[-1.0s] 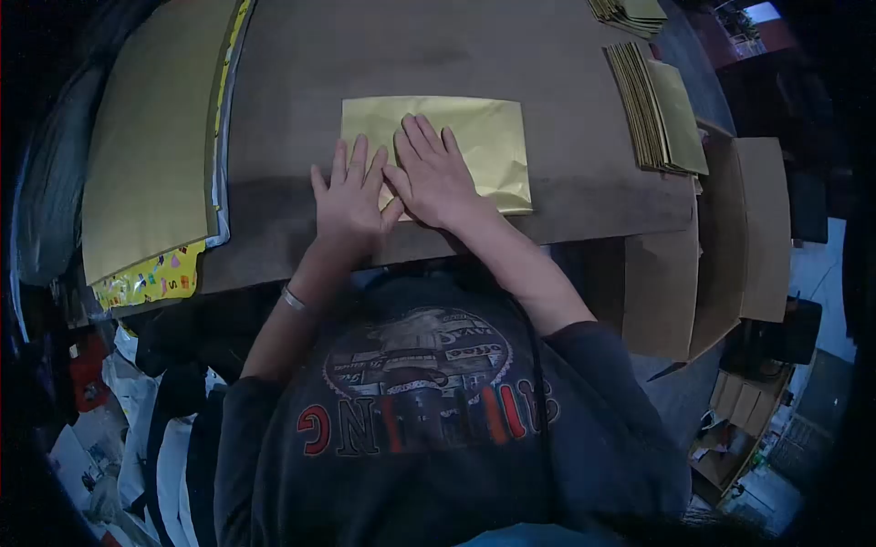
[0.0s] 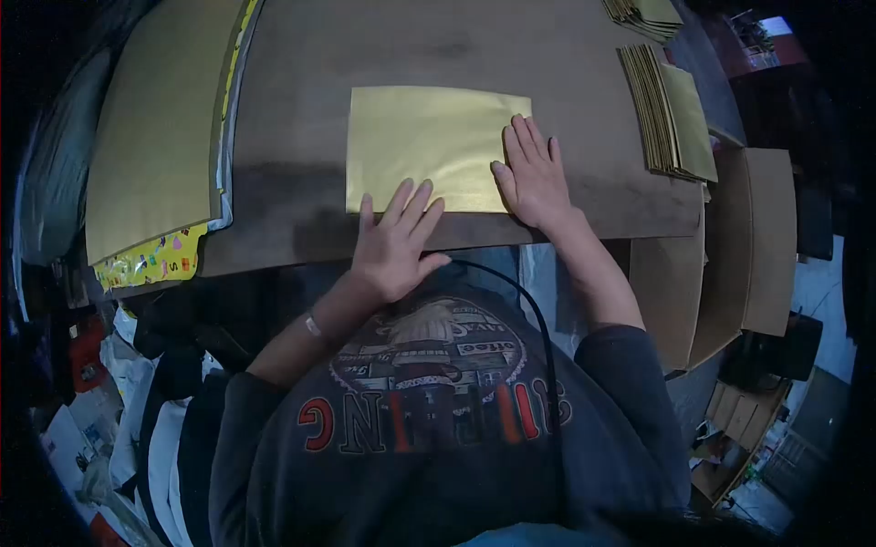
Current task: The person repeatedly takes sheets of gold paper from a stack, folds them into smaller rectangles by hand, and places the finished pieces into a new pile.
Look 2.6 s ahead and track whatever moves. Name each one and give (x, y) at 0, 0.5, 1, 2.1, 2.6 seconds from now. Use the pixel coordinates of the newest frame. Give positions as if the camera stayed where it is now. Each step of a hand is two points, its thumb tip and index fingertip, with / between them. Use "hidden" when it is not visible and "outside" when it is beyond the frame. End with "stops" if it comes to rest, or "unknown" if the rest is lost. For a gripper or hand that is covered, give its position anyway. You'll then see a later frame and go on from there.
folded gold paper sheet: (438, 149) (443, 148) (444, 148) (690, 41) (693, 114)
left hand: (442, 260)/(436, 203) (394, 257)/(377, 201) (387, 250)/(377, 199) (345, 184)/(337, 152) (351, 184)/(343, 161)
right hand: (500, 165)/(512, 128) (384, 192)/(389, 146) (535, 196)/(550, 160) (736, 120)/(742, 102) (681, 144)/(686, 144)

